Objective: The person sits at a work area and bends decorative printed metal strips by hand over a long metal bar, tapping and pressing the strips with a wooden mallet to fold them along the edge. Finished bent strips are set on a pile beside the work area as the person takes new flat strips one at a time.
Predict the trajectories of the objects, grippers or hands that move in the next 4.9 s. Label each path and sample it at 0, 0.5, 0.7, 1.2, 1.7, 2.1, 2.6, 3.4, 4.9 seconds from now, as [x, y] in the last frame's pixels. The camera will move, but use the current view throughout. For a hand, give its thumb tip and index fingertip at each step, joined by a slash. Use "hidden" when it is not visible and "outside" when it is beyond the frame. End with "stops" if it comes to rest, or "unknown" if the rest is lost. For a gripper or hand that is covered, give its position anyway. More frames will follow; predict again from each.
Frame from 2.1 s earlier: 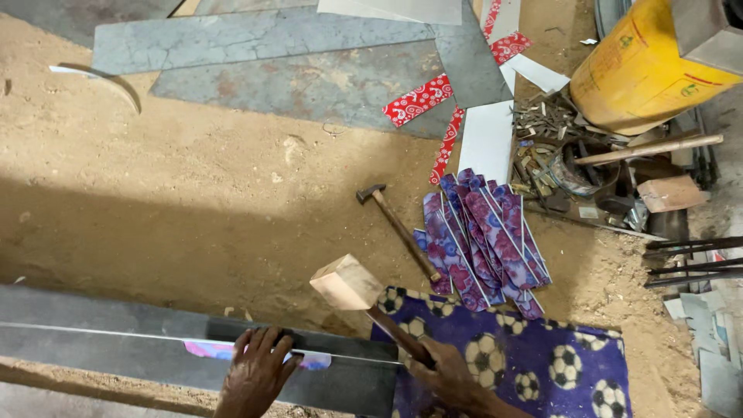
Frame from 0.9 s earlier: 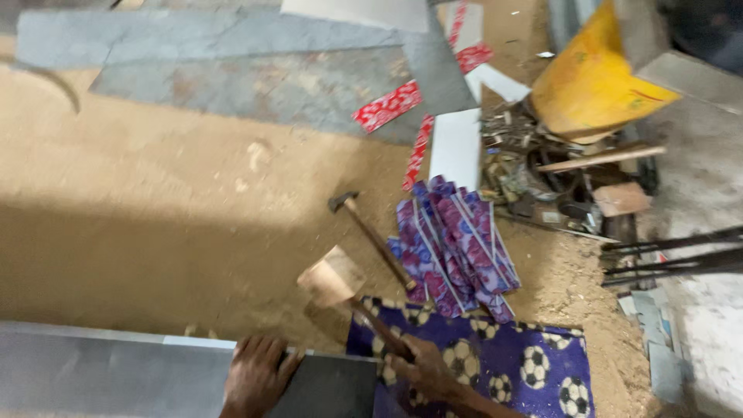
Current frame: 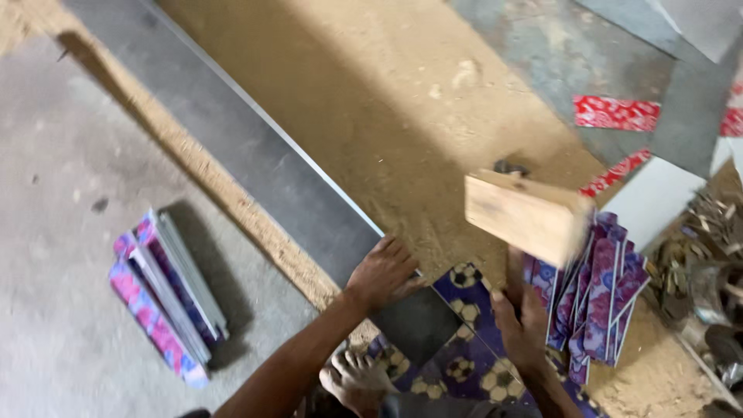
wooden mallet: [525, 226] [411, 148] [361, 154] [416, 180] [402, 191] [421, 211] [403, 219] [584, 272] [417, 214]
long thin metal guide strip: [304, 154] [308, 161] [307, 159] [322, 177] [317, 173] [309, 169] [313, 173] [327, 183] [318, 171]
purple floral metal strip: [374, 229] [373, 230] [376, 231] [377, 235] [377, 235] [380, 239] [386, 243] [386, 242] [381, 234]
left hand: [425, 282]/[411, 266] [422, 282]/[407, 266] [424, 286]/[405, 266] [424, 282]/[408, 269] [422, 282]/[409, 265] [361, 198]/[347, 172] [343, 191]/[337, 188] [349, 193]/[341, 182] [349, 187]/[341, 181]
right hand: [500, 294]/[500, 289] [436, 221]/[427, 227] [415, 220]/[415, 230] [438, 237]/[438, 244] [440, 260]/[448, 265] [424, 284]/[428, 277] [459, 286]/[463, 289] [524, 324]/[513, 325] [453, 284]/[468, 290]

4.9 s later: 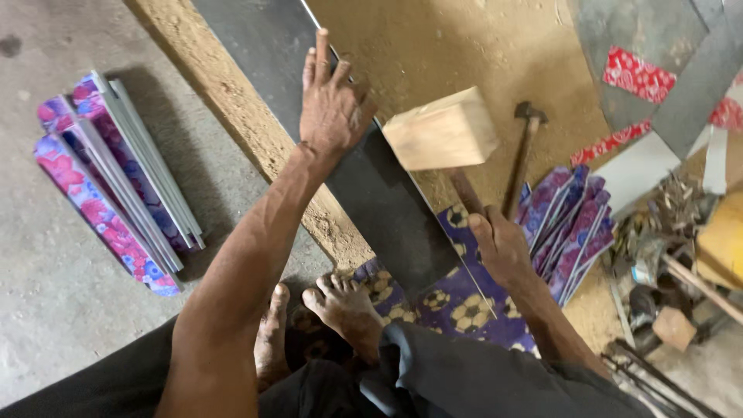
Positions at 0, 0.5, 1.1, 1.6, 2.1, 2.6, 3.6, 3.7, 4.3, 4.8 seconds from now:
wooden mallet: [446, 142] [476, 147] [426, 110] [454, 115] [477, 91] [443, 52] [423, 41] [397, 40] [421, 83] [458, 117]
long thin metal guide strip: [342, 64] [342, 64] [338, 60] [343, 66] [346, 74] [331, 53] [335, 41] stops
purple floral metal strip: [397, 157] [393, 145] [393, 148] [394, 148] [392, 145] [392, 137] [370, 139] stops
left hand: [375, 94]/[362, 85] [353, 65]/[345, 64] [356, 68]/[347, 62] [384, 111]/[374, 128] [416, 186]/[407, 188] [422, 188]/[412, 184] [372, 150]/[333, 81] stops
right hand: [472, 221]/[478, 228] [479, 223]/[476, 224] [470, 192]/[465, 195] [443, 198]/[431, 201] [474, 182]/[467, 175] [457, 160]/[454, 166] [459, 136]/[449, 150] [448, 125]/[440, 138] [461, 160]/[459, 163] [485, 189]/[474, 201]

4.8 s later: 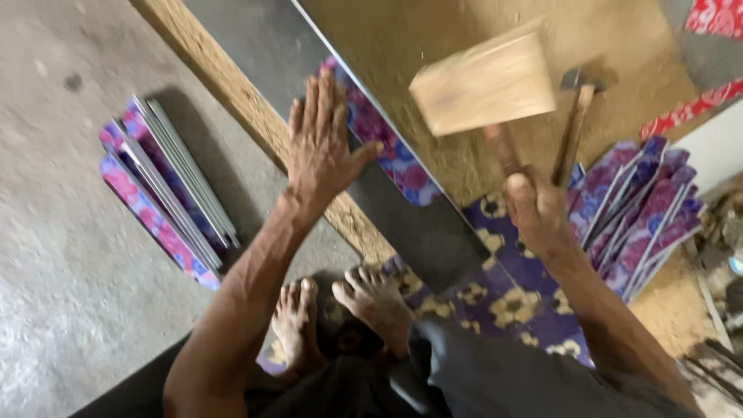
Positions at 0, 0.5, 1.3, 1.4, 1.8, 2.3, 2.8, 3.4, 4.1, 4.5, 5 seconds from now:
wooden mallet: [488, 95] [467, 123] stops
long thin metal guide strip: [333, 53] [333, 53] [237, 91] [247, 87] [358, 141] hidden hidden [367, 65] [341, 60] [309, 57] [312, 71]
purple floral metal strip: [378, 135] [376, 133] [363, 159] [350, 181] [397, 232] [622, 265] hidden hidden hidden hidden hidden
purple floral metal strip: [156, 224] [156, 224] [156, 224] [156, 224] hidden hidden hidden [181, 206] [313, 109] [340, 103] [329, 109]
left hand: [381, 145]/[334, 76] [381, 147]/[326, 76] [231, 100]/[228, 76] [216, 95]/[204, 67] [290, 52]/[295, 56] unknown
right hand: [510, 179]/[502, 191] [499, 193]/[495, 182] [398, 155]/[397, 163] [389, 188]/[390, 183] [435, 249]/[434, 249] [631, 298]/[627, 296] [444, 268]/[450, 242] [461, 227]/[454, 221] [457, 235]/[450, 227] [452, 225]/[453, 214] [487, 191]/[502, 178]

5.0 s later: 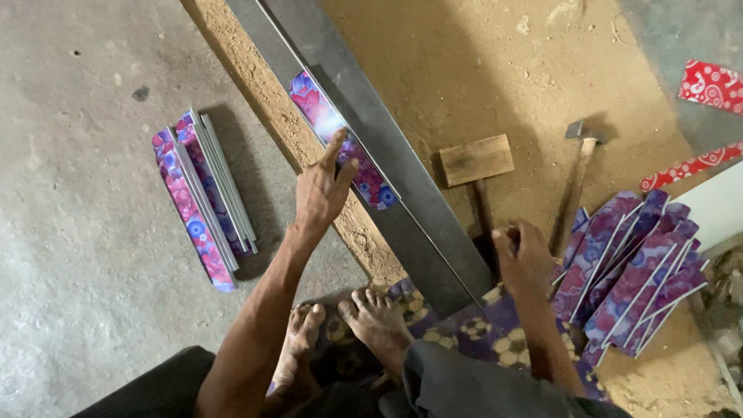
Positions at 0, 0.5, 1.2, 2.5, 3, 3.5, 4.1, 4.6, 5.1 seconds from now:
wooden mallet: [477, 170] [489, 160] [418, 176] [430, 198] [444, 197] [513, 218] [463, 204] [416, 185] [460, 175]
long thin metal guide strip: [331, 104] [330, 111] [340, 130] [344, 134] [348, 139] [344, 128] [340, 135] [334, 130] [337, 136]
purple floral metal strip: [342, 142] [333, 149] [326, 152] [331, 155] [335, 160] [335, 162] [345, 188] [355, 204] [358, 211]
left hand: [348, 160]/[336, 130] [337, 172]/[340, 132] [337, 176]/[340, 133] [335, 173]/[340, 130] [341, 179]/[344, 143] [298, 105]/[301, 103] [310, 140]/[309, 102] [321, 156]/[321, 119] [325, 164]/[326, 129]
right hand: [492, 235]/[508, 224] [510, 251]/[515, 251] [460, 276]/[461, 283] [457, 287]/[457, 287] [466, 288]/[466, 295] [346, 318]/[346, 307] [468, 295]/[457, 301] [453, 280]/[451, 299] [447, 262]/[441, 275]

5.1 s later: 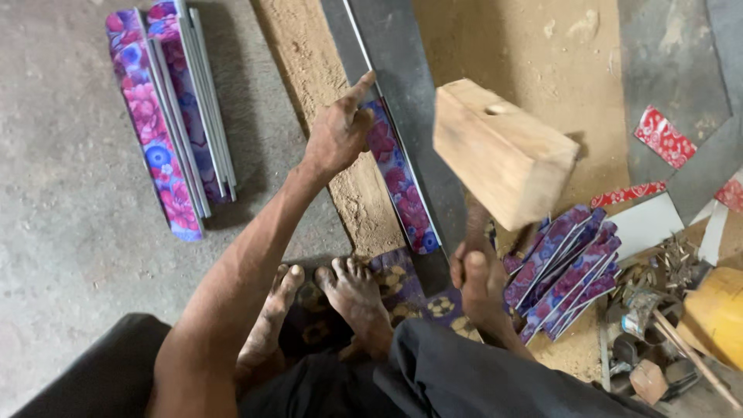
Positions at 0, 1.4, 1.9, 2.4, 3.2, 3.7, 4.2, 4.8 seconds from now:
wooden mallet: [499, 163] [431, 121] [473, 150] [492, 191] [501, 274] [521, 197] [420, 134] [525, 174]
left hand: [358, 115]/[364, 74] [362, 114]/[368, 74] [365, 111]/[369, 95] [361, 109]/[367, 102] [355, 95]/[360, 87] [355, 92]/[360, 84] [355, 95]/[361, 87] [378, 118]/[368, 100]
right hand: [476, 246]/[459, 256] [459, 232]/[444, 247] [473, 247]/[455, 257] [490, 284]/[470, 281] [324, 279]/[338, 270] [493, 279]/[476, 267] [453, 248]/[455, 242] [467, 254]/[477, 259]

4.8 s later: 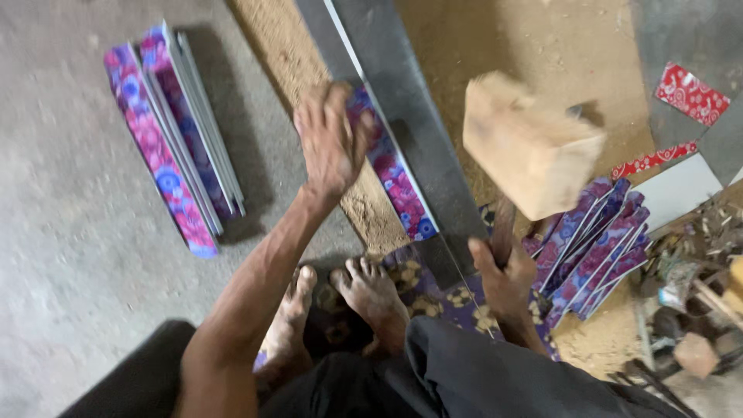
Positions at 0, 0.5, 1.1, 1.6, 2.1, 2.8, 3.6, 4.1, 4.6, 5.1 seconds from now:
wooden mallet: [528, 157] [510, 215] [575, 200] [585, 191] [566, 191] [552, 54] [479, 85] [525, 105] [639, 141] [500, 155]
long thin metal guide strip: [363, 79] [382, 44] [418, 37] [430, 47] [425, 56] [423, 58] [427, 51] [417, 23] [414, 30] [416, 32]
purple floral metal strip: [391, 165] [409, 159] [460, 138] [465, 127] [458, 129] [452, 129] [460, 130] [461, 138] [450, 134] [456, 143]
left hand: [369, 120]/[357, 103] [429, 209]/[438, 186] [480, 190]/[463, 168] [483, 187]/[473, 162] [479, 189]/[463, 165] [484, 195]/[466, 167] [489, 195]/[476, 162] [457, 95]/[450, 66] [436, 70]/[421, 70] [437, 76]/[430, 64]
right hand: [476, 244]/[487, 248] [463, 294]/[465, 300] [516, 264]/[509, 275] [519, 256]/[514, 266] [512, 260]/[508, 272] [557, 159]/[535, 173] [534, 184]/[525, 188] [492, 201]/[490, 198] [581, 225]/[557, 228] [542, 247]/[539, 232]

